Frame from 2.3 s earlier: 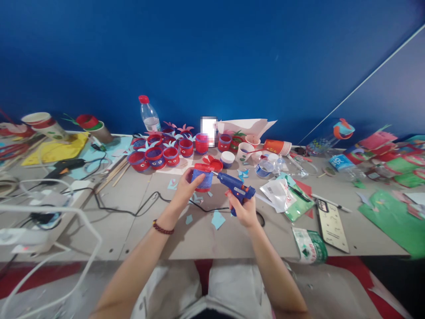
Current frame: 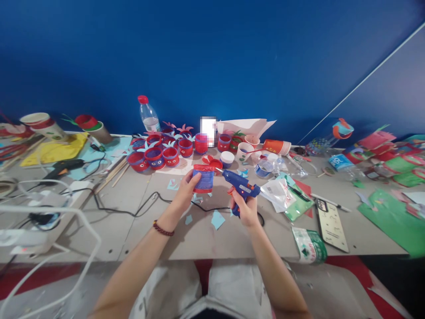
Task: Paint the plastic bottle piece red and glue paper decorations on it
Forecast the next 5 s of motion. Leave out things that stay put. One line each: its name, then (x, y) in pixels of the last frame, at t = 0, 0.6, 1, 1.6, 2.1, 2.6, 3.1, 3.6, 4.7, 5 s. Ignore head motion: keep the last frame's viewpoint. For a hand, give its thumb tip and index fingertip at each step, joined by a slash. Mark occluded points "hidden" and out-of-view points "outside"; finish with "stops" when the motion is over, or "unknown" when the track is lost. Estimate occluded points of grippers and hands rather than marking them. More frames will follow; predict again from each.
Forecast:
red and blue plastic bottle piece: (203, 179) (205, 180) (205, 180) (196, 174) (204, 180) (212, 190) (211, 189) (211, 188) (176, 160) (177, 166)
blue hot glue gun: (240, 186) (236, 188) (239, 187) (239, 185) (244, 204) (249, 210) (249, 207) (251, 209) (238, 221) (231, 201)
left hand: (201, 172)/(202, 170) (207, 176)/(203, 171) (209, 178)/(203, 170) (192, 168)/(193, 165) (201, 175)/(203, 170) (209, 187)/(212, 177) (209, 186)/(213, 177) (210, 187)/(210, 176) (169, 151)/(176, 152) (171, 159)/(175, 158)
right hand: (233, 189)/(229, 194) (228, 192)/(225, 196) (231, 190)/(227, 195) (232, 188)/(228, 193) (247, 204)/(235, 212) (250, 212)/(238, 219) (247, 209)/(237, 215) (243, 210)/(237, 218) (235, 224)/(237, 242) (229, 205)/(234, 221)

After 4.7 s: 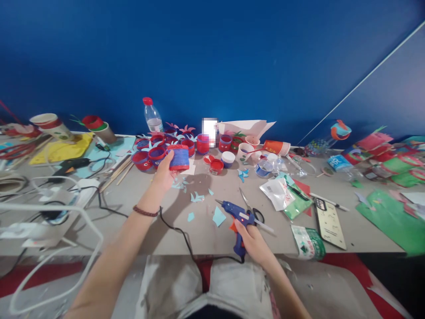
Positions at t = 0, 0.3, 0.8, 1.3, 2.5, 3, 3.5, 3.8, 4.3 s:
red and blue plastic bottle piece: (179, 159) (180, 165) (183, 169) (184, 169) (191, 173) (196, 178) stops
blue hot glue gun: (238, 216) (232, 198) stops
light blue paper leaf decoration: (197, 197) (197, 197) (197, 197) (197, 197) (209, 171) (207, 164) (204, 165) stops
left hand: (173, 151)/(179, 151) (174, 158)/(178, 158) (180, 162)/(182, 160) (182, 163)/(182, 161) (189, 168)/(190, 165) (194, 172)/(196, 169) (196, 174)/(199, 170) stops
right hand: (236, 220)/(238, 238) (230, 203)/(234, 219) (227, 199)/(232, 211) (207, 195)/(210, 195) (209, 178)/(210, 172) (209, 166)/(207, 154) (205, 168)/(203, 158) stops

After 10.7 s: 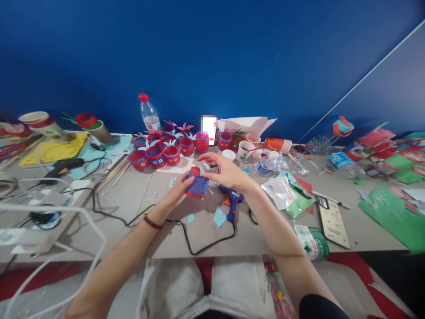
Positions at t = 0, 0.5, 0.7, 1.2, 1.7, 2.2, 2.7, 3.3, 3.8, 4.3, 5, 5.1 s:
red and blue plastic bottle piece: (197, 184) (188, 172) (190, 172) (193, 174) (196, 175) (196, 175) (198, 174) (192, 174) stops
light blue paper leaf decoration: (203, 167) (205, 158) (202, 161) (205, 163) (205, 164) (205, 164) (204, 165) (204, 166) stops
left hand: (196, 177)/(201, 171) (192, 173)/(184, 162) (199, 179)/(185, 161) (200, 180)/(190, 162) (197, 180)/(192, 165) (198, 180)/(193, 165) (197, 180)/(193, 163) (191, 177)/(192, 174) (191, 177)/(192, 175) (191, 179)/(190, 177) stops
right hand: (203, 174)/(197, 162) (208, 160)/(206, 150) (205, 158)/(205, 158) (210, 164)/(205, 158) (202, 168)/(202, 159) (204, 169)/(200, 160) (208, 166)/(199, 154) (199, 166)/(200, 166) (200, 166)/(199, 166) (205, 167)/(199, 169) (199, 165)/(198, 166) (200, 166)/(199, 168)

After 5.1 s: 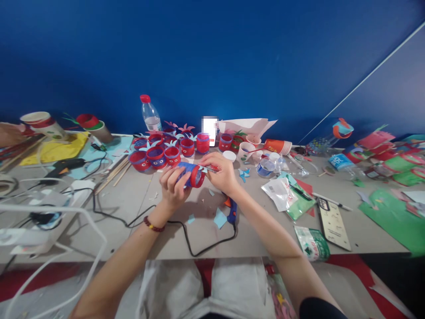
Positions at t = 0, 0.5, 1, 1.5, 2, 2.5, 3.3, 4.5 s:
light blue paper leaf decoration: (204, 169) (203, 170) (203, 168) (200, 163) (202, 161) (202, 160) (206, 161) (198, 158)
left hand: (192, 179)/(190, 176) (193, 179)/(187, 176) (194, 179)/(189, 173) (195, 177)/(188, 167) (196, 179)/(191, 167) (198, 179)/(191, 166) (205, 186)/(195, 165) (198, 178)/(192, 163)
right hand: (201, 167)/(200, 169) (203, 168)/(200, 169) (204, 166)/(198, 168) (202, 164)/(198, 163) (207, 166)/(203, 166) (206, 165)/(204, 168) (208, 158)/(205, 157) (202, 168)/(205, 146)

